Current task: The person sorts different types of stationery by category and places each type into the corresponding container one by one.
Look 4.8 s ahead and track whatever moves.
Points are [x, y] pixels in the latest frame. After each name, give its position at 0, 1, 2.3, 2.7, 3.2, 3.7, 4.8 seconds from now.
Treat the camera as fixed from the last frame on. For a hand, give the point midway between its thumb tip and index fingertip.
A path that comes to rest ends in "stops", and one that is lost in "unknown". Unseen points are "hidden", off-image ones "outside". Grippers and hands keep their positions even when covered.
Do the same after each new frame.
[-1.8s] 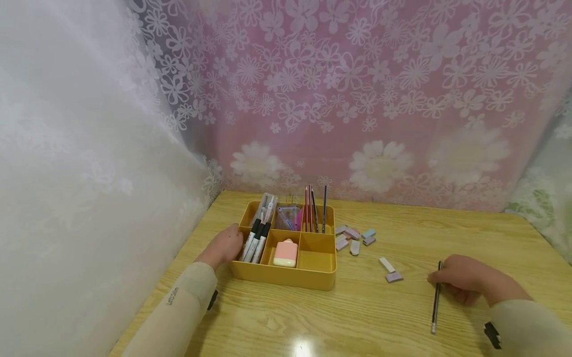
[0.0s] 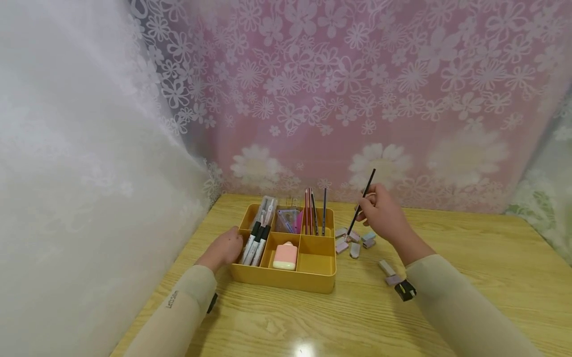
black pencil: [361, 204] [323, 211] stops
white eraser: [386, 268] [386, 268] [386, 268] [383, 264] [366, 251] [327, 248] [309, 261]
right hand: [365, 196] [340, 201] [383, 252] [388, 265] [370, 253] [333, 249] [371, 249]

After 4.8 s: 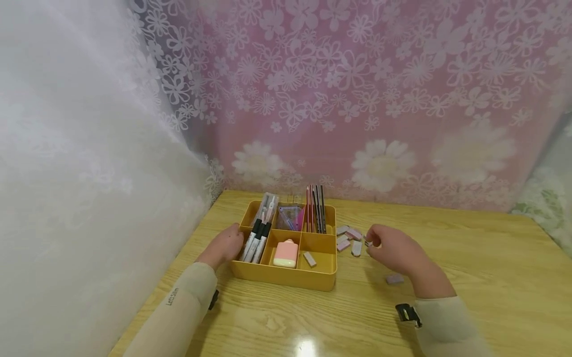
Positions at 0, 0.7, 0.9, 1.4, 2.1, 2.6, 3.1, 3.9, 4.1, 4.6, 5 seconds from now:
lilac eraser: [394, 280] [389, 280] [386, 275] [372, 256] [336, 243] [322, 249] [319, 268] stops
pale grey rounded eraser: [357, 248] [357, 248] [357, 248] [357, 248] [357, 248] [357, 248] [357, 248] [357, 248] [356, 252] [356, 259] [354, 251]
right hand: [373, 247] [396, 276] [393, 273] [377, 257] [341, 245] [328, 248] [343, 239] [358, 247] [362, 254] [362, 263] [359, 253]

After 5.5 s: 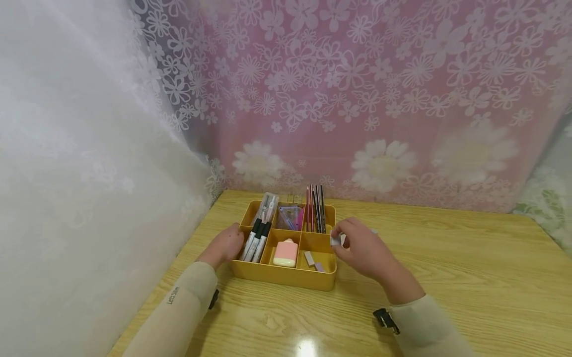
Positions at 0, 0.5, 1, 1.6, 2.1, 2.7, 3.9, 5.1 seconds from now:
pale grey rounded eraser: [336, 241] [308, 256] stops
mauve eraser: hidden hidden hidden [370, 240] [371, 240] [368, 243] [326, 241] [304, 266]
right hand: [339, 244] [333, 244] [344, 238] [371, 233] [372, 243] [378, 250] [331, 242] [337, 233]

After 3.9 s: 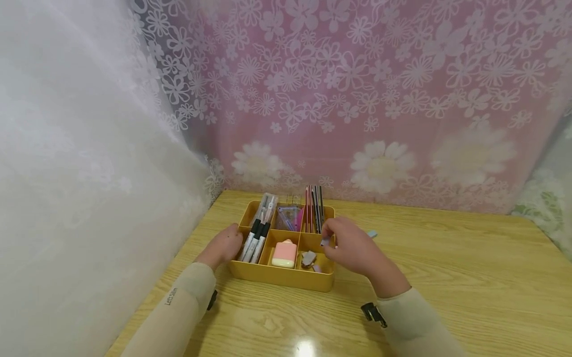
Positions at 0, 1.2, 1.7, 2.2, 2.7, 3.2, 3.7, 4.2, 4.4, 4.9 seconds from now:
mauve eraser: [325, 242] [304, 267] [304, 267] [304, 267] [304, 267] [304, 267] [304, 267] hidden hidden hidden
light blue eraser: [372, 234] hidden hidden [369, 237] [370, 244] [362, 245] [334, 236] [306, 242] [300, 252] [300, 252]
right hand: [330, 243] [336, 234] [358, 232] [372, 241] [375, 246] [364, 246] [337, 239] [310, 243] [306, 240] [318, 231]

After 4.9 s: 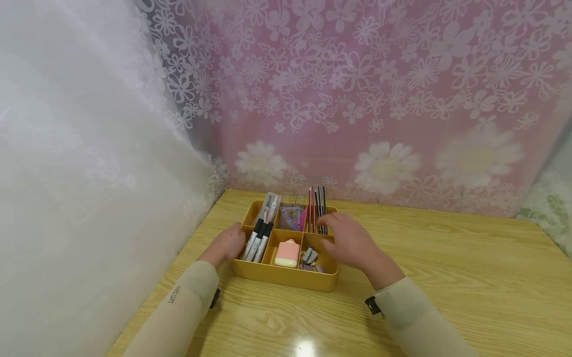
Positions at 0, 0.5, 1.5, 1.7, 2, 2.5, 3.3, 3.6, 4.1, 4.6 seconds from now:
purple and pink eraser: hidden hidden [356, 240] [355, 243] [355, 244] [352, 232] [314, 238] [313, 239] [310, 242] [308, 245]
right hand: [325, 232] [353, 227] [360, 242] [362, 244] [363, 244] [355, 234] [320, 239] [315, 238] [315, 237] [327, 230]

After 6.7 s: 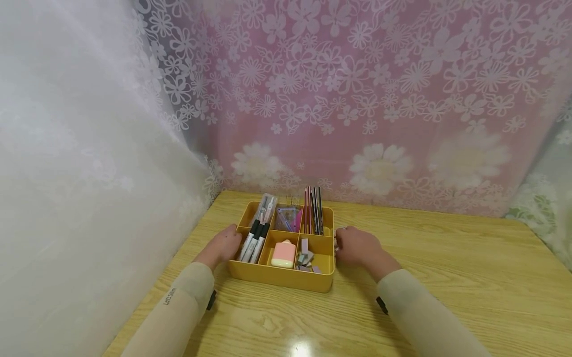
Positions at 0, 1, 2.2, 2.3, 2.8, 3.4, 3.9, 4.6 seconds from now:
pinkish lilac eraser: [337, 246] [308, 239] [311, 265] stops
peach pink eraser: hidden hidden hidden hidden hidden [350, 236] [349, 240] [350, 248]
right hand: [345, 247] [313, 240] [335, 228] [339, 227] [351, 232] [355, 237] [354, 245] [358, 252]

